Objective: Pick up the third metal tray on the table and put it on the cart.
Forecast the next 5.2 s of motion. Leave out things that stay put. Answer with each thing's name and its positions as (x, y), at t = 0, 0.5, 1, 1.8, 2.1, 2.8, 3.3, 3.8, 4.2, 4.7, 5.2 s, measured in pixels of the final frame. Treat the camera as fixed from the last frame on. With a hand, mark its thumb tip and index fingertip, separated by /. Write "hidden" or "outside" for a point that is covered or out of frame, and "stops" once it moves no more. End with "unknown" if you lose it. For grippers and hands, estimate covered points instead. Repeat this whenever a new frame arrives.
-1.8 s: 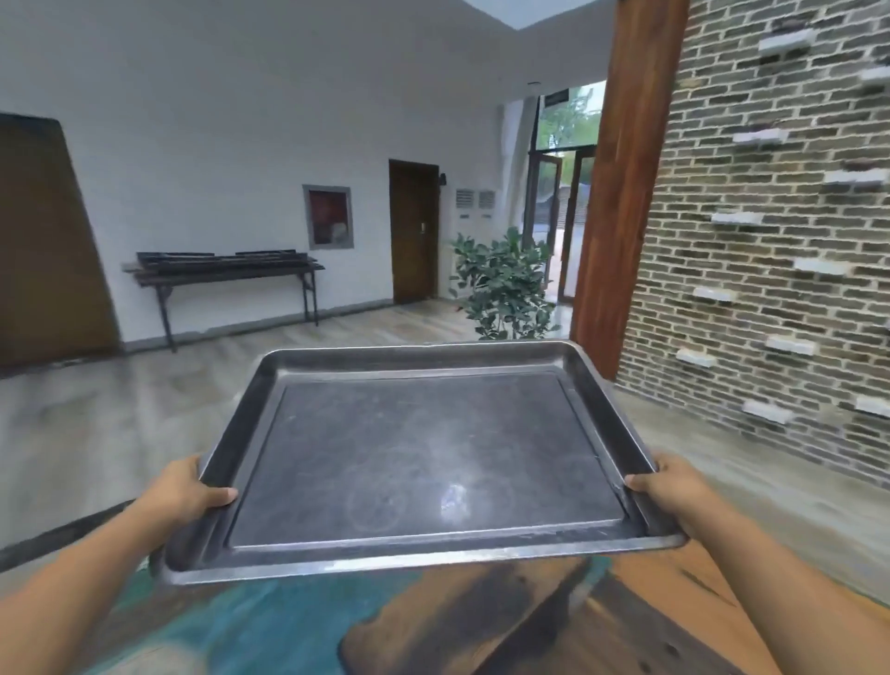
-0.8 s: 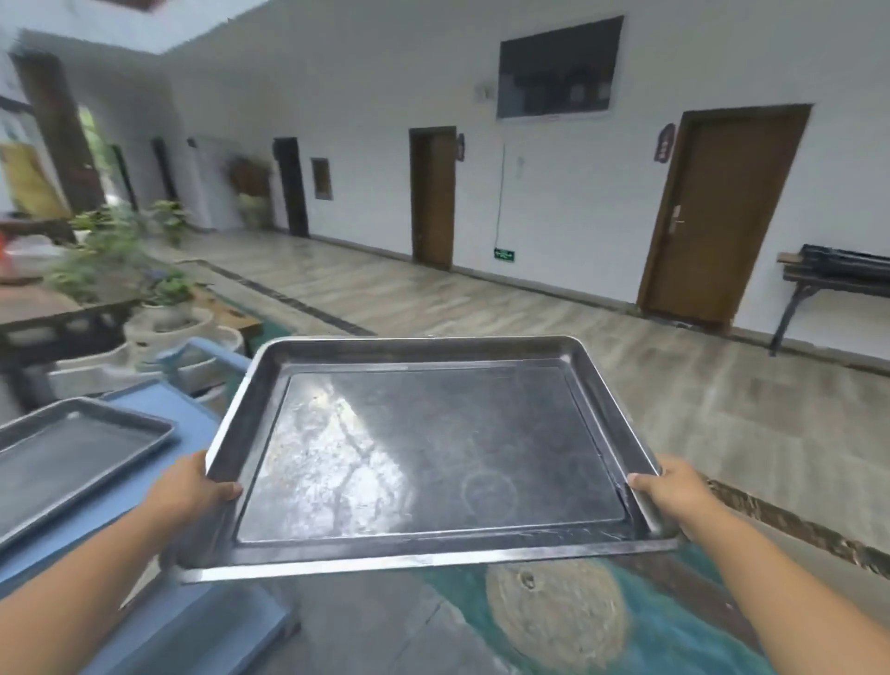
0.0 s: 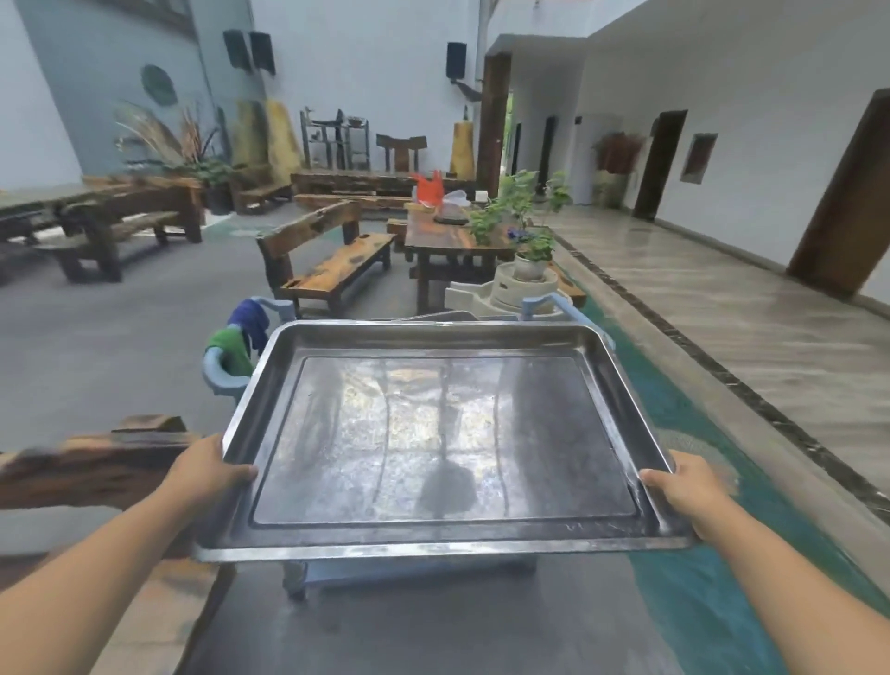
dark metal tray: (442, 436) (418, 518) (402, 590) (421, 573) (422, 551) (422, 549) (420, 546) (420, 544) (422, 528) stops
left hand: (255, 473)/(243, 462) (247, 565)/(239, 549) (242, 645)/(229, 639) (331, 601)/(321, 601) (340, 577)/(335, 577) (343, 574)/(334, 578) (387, 592)/(372, 576) (393, 596)/(384, 581) (396, 577)/(387, 562) (397, 569)/(388, 554) (403, 564)/(390, 551)
right hand: (643, 479)/(645, 476) (597, 548)/(596, 544) (577, 620)/(583, 620) (522, 589)/(526, 590) (509, 564)/(511, 564) (502, 557)/(507, 562) (464, 575)/(478, 565) (454, 587)/(463, 574) (453, 566)/(464, 553) (454, 560)/(463, 544) (457, 547)/(464, 524)

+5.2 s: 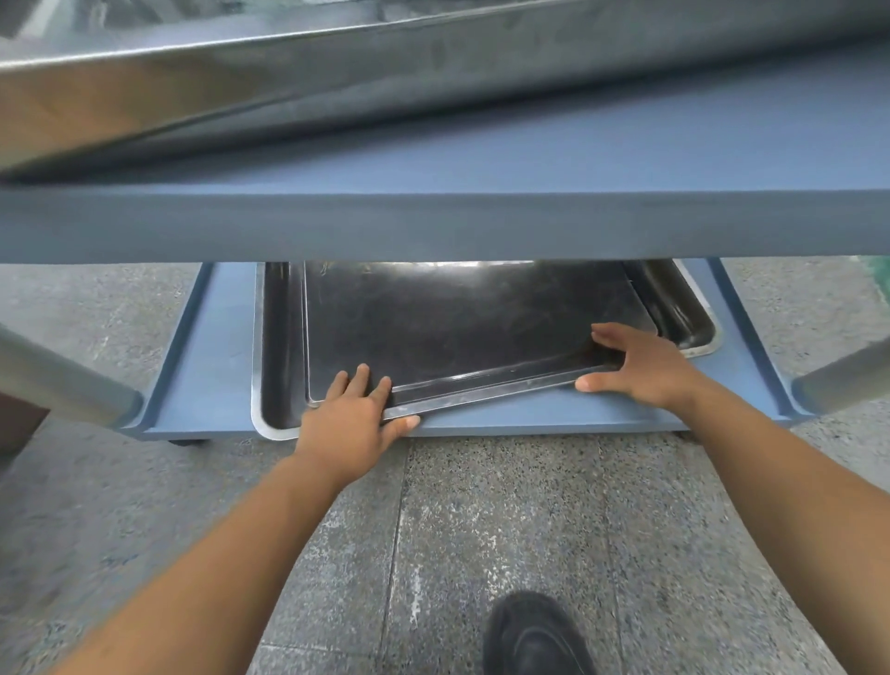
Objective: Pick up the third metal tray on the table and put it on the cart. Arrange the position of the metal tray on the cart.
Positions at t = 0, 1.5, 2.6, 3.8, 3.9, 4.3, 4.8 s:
dark metal tray: (470, 313) (260, 288) stops
left hand: (414, 416)/(386, 373) (316, 578)/(313, 543) unknown
right hand: (573, 386)/(590, 326) (732, 524)/(708, 483) unknown

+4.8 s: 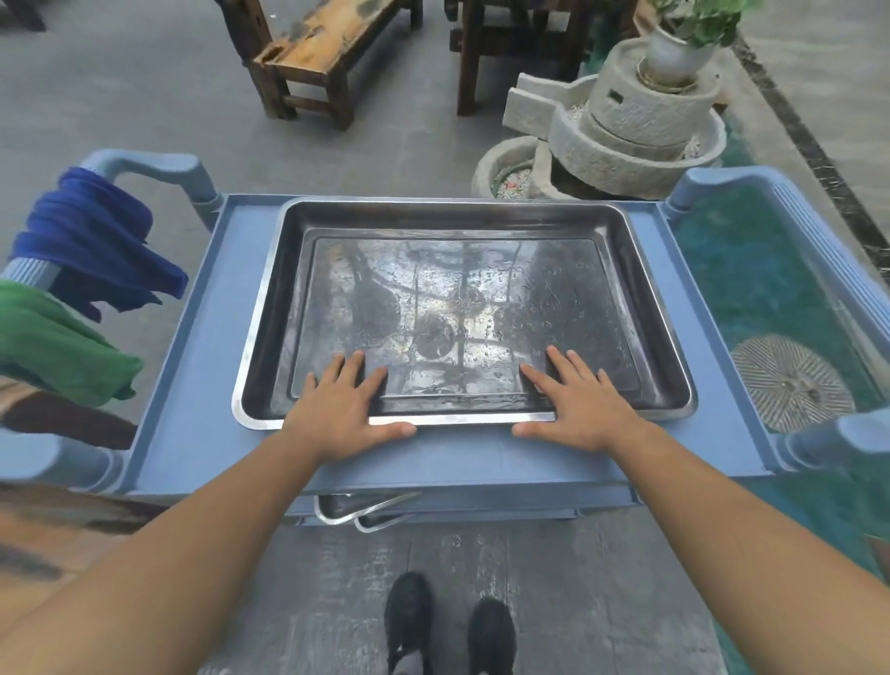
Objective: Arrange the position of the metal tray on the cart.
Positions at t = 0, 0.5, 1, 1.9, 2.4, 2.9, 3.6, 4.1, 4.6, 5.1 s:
scuffed metal tray: (462, 312) (462, 347) (456, 370) stops
wet shiny metal tray: (355, 507) (355, 507) (355, 507) (355, 507) (355, 507) (445, 483) (453, 453) (449, 433) (451, 444) (455, 462)
left hand: (412, 426)/(383, 362) (409, 472)/(380, 397) (405, 503)/(378, 419) (412, 570)/(397, 523) (432, 523)/(414, 492) (446, 494)/(423, 454) (436, 469)/(414, 445) (414, 464)/(397, 421) (415, 484)/(396, 436) (414, 515)/(396, 469)
right hand: (514, 428)/(524, 361) (517, 476)/(528, 399) (520, 506)/(531, 420) (517, 594)/(533, 507) (510, 529)/(520, 475) (497, 472)/(498, 428) (490, 468)/(511, 452) (496, 461)/(505, 433) (495, 483)/(515, 456) (502, 512)/(512, 468)

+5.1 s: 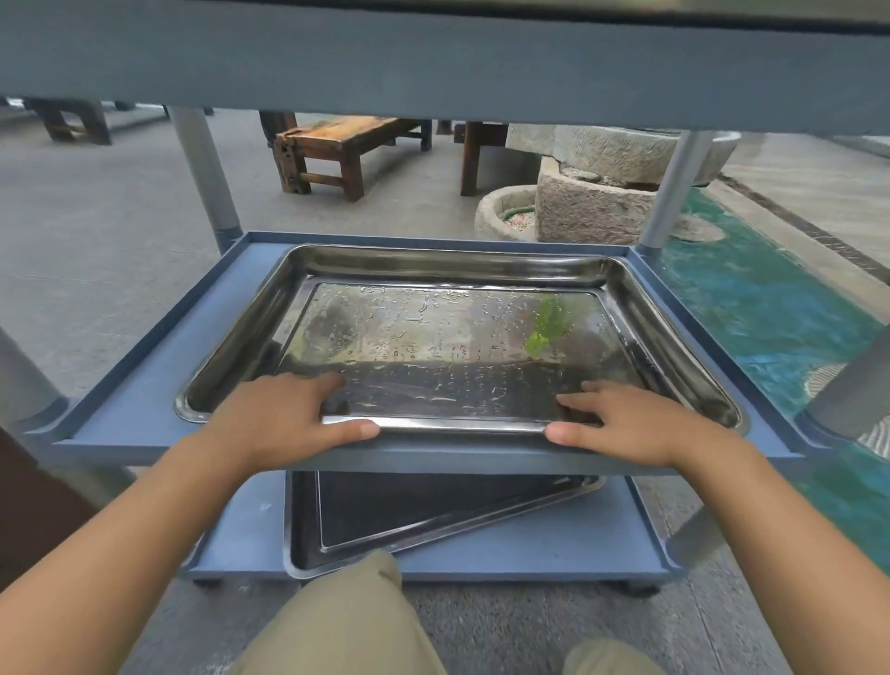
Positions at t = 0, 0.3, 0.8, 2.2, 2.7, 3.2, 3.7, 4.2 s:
dark metal tray: (424, 507) (424, 507) (424, 507) (421, 495) (422, 503) (448, 498) stops
left hand: (373, 427)/(351, 379) (367, 440)/(348, 385) (366, 447)/(348, 391) (409, 545)/(381, 501) (407, 544)/(379, 511) (396, 514)/(380, 484) (396, 515)/(379, 481) (391, 548)/(375, 504)
right hand: (550, 429)/(555, 396) (552, 443)/(556, 404) (562, 440)/(560, 399) (483, 526)/(495, 482) (487, 518)/(507, 477) (475, 517)/(512, 485) (487, 521)/(510, 482) (491, 553)/(513, 505)

